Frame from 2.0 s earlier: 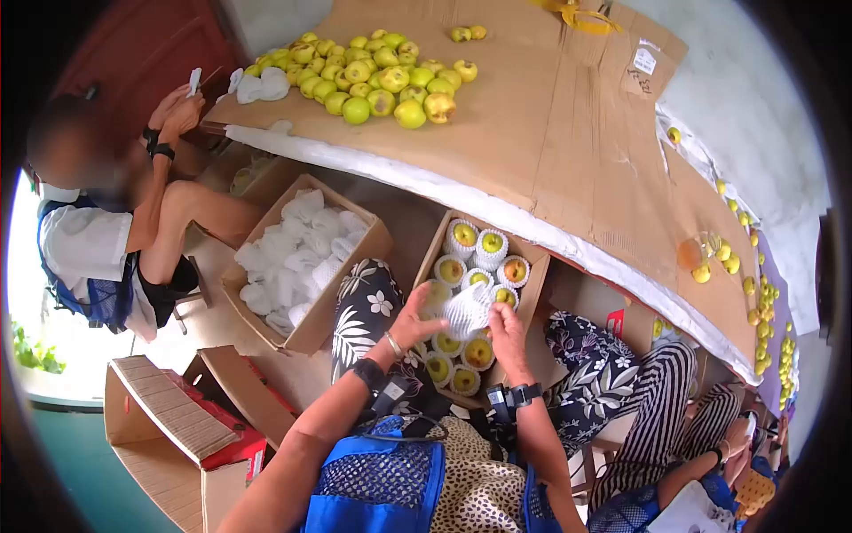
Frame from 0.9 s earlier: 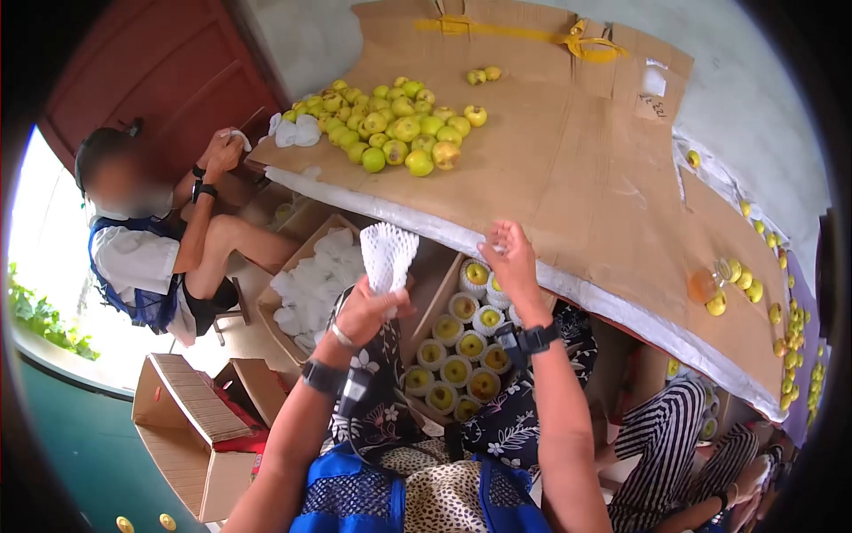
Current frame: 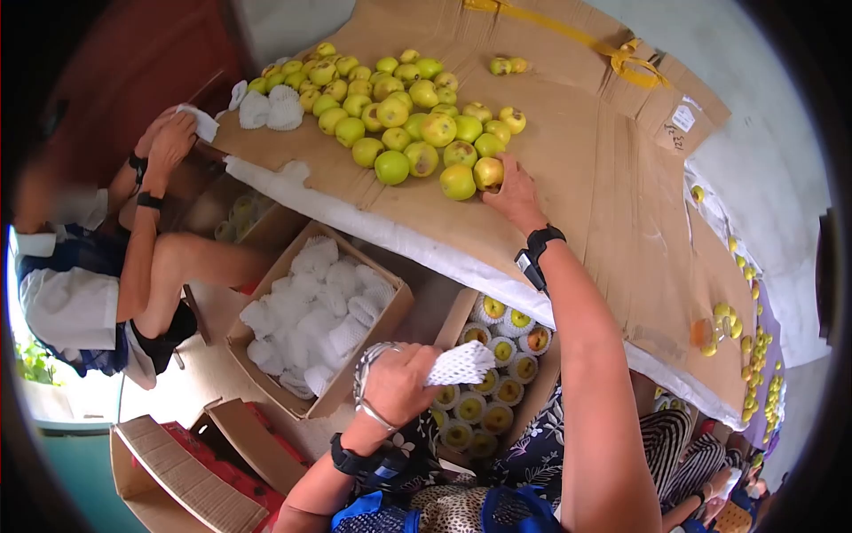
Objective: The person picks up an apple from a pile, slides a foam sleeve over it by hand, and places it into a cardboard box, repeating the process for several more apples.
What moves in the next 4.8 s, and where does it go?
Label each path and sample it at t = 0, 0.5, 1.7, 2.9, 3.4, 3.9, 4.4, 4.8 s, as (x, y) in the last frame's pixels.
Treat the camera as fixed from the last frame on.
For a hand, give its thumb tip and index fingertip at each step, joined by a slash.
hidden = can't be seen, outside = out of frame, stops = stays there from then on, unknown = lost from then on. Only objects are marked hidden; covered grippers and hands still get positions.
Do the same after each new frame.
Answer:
yellow apple with brown blemish: (489, 173) (580, 298) (515, 419) (508, 410) (493, 415) (514, 403) (489, 407) (486, 406)
white foam net sleeve: (461, 364) (472, 355) (478, 411) (485, 397) (489, 397) (509, 393) (490, 395) (487, 394)
left hand: (437, 378)/(437, 357) (463, 384)/(438, 358) (466, 415)/(470, 400) (475, 410)/(474, 398) (482, 406)/(480, 400) (495, 414)/(493, 411) (491, 411)/(469, 395) (492, 414)/(471, 380)
right hand: (485, 195)/(498, 157) (609, 309)/(577, 287) (537, 424)/(517, 405) (520, 421)/(510, 399) (495, 434)/(500, 399) (498, 411)/(531, 388) (508, 415)/(511, 401) (508, 408)/(511, 402)

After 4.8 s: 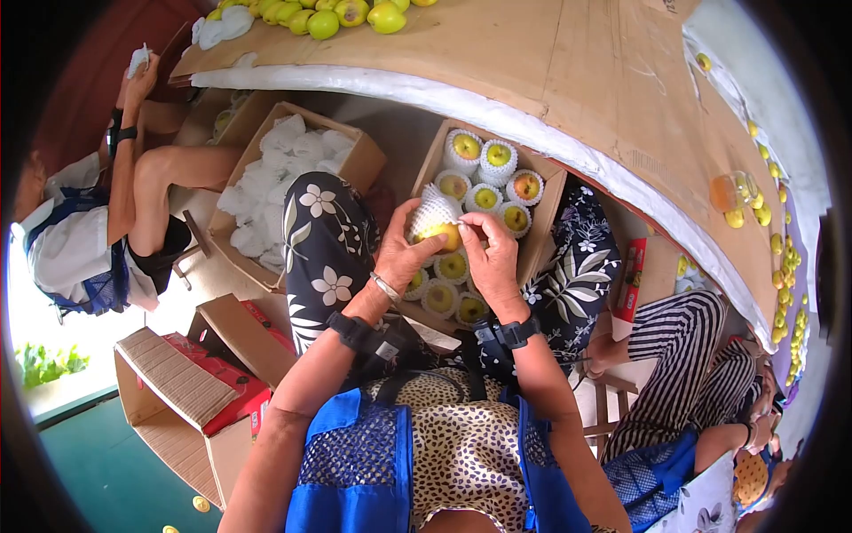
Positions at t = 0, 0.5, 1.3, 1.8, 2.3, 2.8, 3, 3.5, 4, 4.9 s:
yellow apple with brown blemish: (438, 232) (419, 216) (461, 207) (441, 239) (435, 241) (413, 227) (409, 228) (410, 232) (422, 236) (423, 243)
white foam net sleeve: (434, 213) (422, 209) (462, 204) (445, 240) (440, 245) (418, 232) (412, 231) (415, 233) (426, 235) (425, 249)
left hand: (443, 238)/(420, 203) (413, 232)/(404, 198) (444, 242)/(441, 230) (418, 203)/(428, 195) (411, 207)/(429, 205) (381, 200)/(411, 188) (375, 200)/(409, 194) (379, 199)/(405, 195) (406, 210)/(411, 211) (403, 209)/(431, 206)
right hand: (462, 229)/(465, 221) (433, 248)/(456, 212) (454, 227)/(480, 198) (448, 252)/(451, 216) (435, 247)/(437, 223) (445, 276)/(462, 224) (427, 268)/(427, 248) (441, 240)/(438, 233) (429, 248)/(439, 207) (454, 226)/(447, 222)

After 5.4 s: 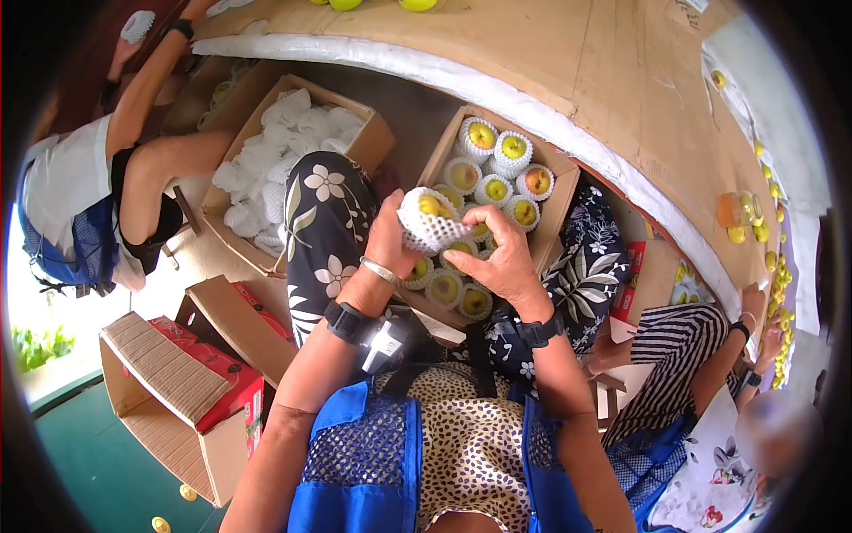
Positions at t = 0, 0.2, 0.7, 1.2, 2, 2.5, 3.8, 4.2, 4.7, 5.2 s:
yellow apple with brown blemish: (430, 215) (430, 212) (426, 205) (462, 220) (453, 216) (431, 212) (553, 171) stops
white foam net sleeve: (431, 223) (432, 220) (424, 215) (459, 226) (452, 221) (432, 217) (549, 174) stops
left hand: (399, 191)/(426, 192) (397, 192)/(422, 193) (388, 194)/(415, 185) (415, 193)/(441, 184) (409, 193)/(447, 192) (393, 188)/(428, 181) (426, 208)/(428, 200) (437, 207)/(442, 200) (440, 212)/(447, 206) (442, 211)/(449, 206)
right hand: (456, 251)/(469, 228) (444, 247)/(459, 228) (449, 257)/(483, 223) (437, 252)/(500, 182) (440, 253)/(489, 179) (460, 239)/(495, 188) (555, 175)/(545, 178) (547, 170)/(541, 176) stops

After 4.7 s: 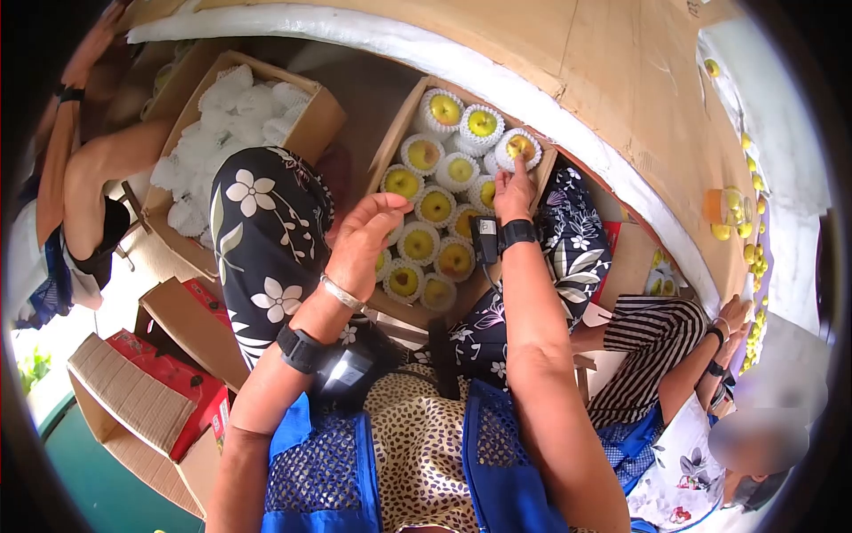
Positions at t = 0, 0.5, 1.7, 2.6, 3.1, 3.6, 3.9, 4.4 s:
left hand: (394, 214)/(403, 204) (397, 213)/(406, 205) (314, 193)/(327, 190) outside/(377, 525) (563, 407)/(575, 330) (503, 491)/(514, 421) (489, 502)/(490, 448) (497, 532)/(492, 489)
right hand: (522, 155)/(516, 162) (523, 150)/(516, 155) (371, 295)/(366, 288) (357, 298)/(349, 300) (355, 298)/(355, 303) (353, 293)/(350, 296) stops

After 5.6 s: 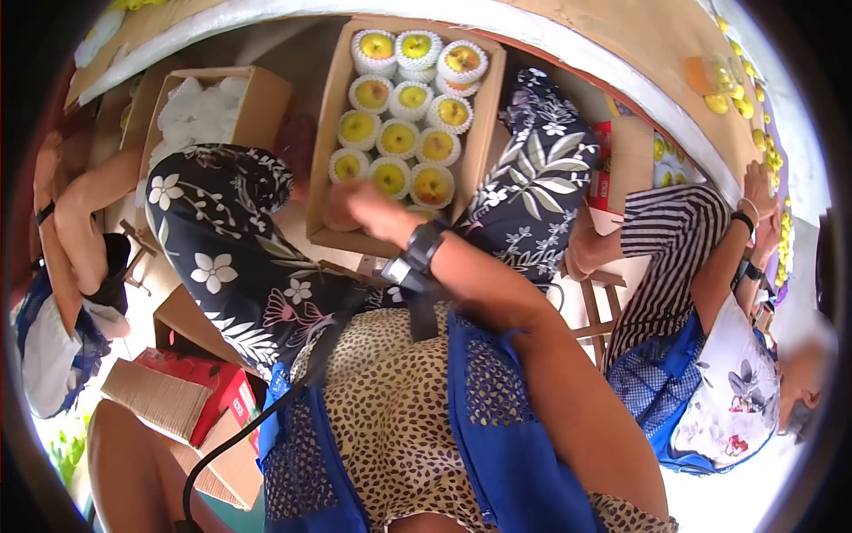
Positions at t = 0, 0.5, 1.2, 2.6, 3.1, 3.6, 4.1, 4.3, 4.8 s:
left hand: (100, 388)/(96, 334) (82, 457)/(85, 404) unknown
right hand: (336, 198)/(331, 199) (397, 59)/(401, 34) (417, 62)/(406, 38) (414, 61)/(408, 37) (406, 65)/(400, 35) (428, 71)/(427, 80) (409, 58)/(413, 65) (410, 57)/(413, 66) (339, 199)/(338, 191)

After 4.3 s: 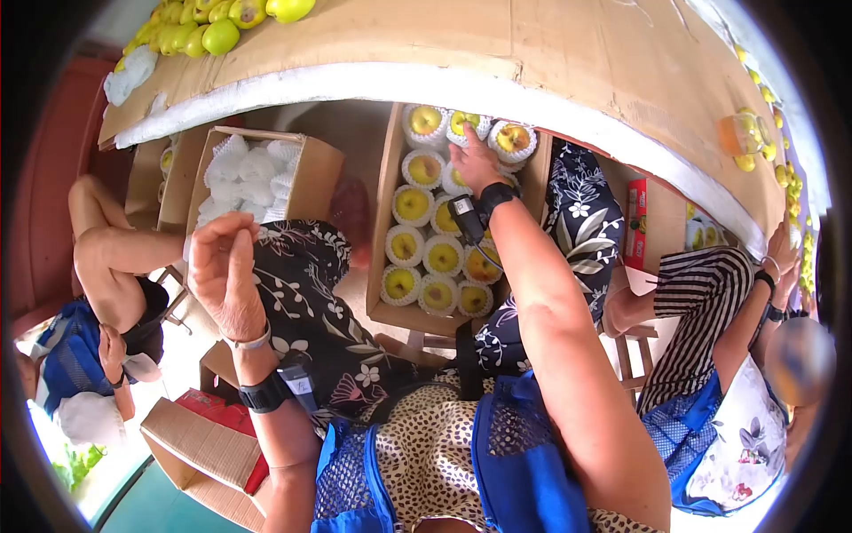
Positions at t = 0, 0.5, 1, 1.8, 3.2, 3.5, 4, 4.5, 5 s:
white foam net sleeve: hidden hidden hidden hidden (267, 270) (260, 273) (204, 307) (424, 239) (460, 219)
left hand: (245, 234)/(238, 220) (231, 262)/(217, 254) (295, 280)/(277, 263) (287, 282)/(273, 272) (274, 282)/(275, 279) (242, 286)/(247, 282) (190, 323)/(176, 308) (420, 232)/(411, 223) (450, 211)/(434, 202)
right hand: (460, 132)/(461, 139) (401, 286)/(398, 275) (402, 321)/(404, 312) (451, 148)/(486, 129) (482, 219)/(478, 219) (482, 209)/(478, 211) (406, 255)/(402, 254) (449, 240)/(438, 235) (480, 198)/(460, 189)

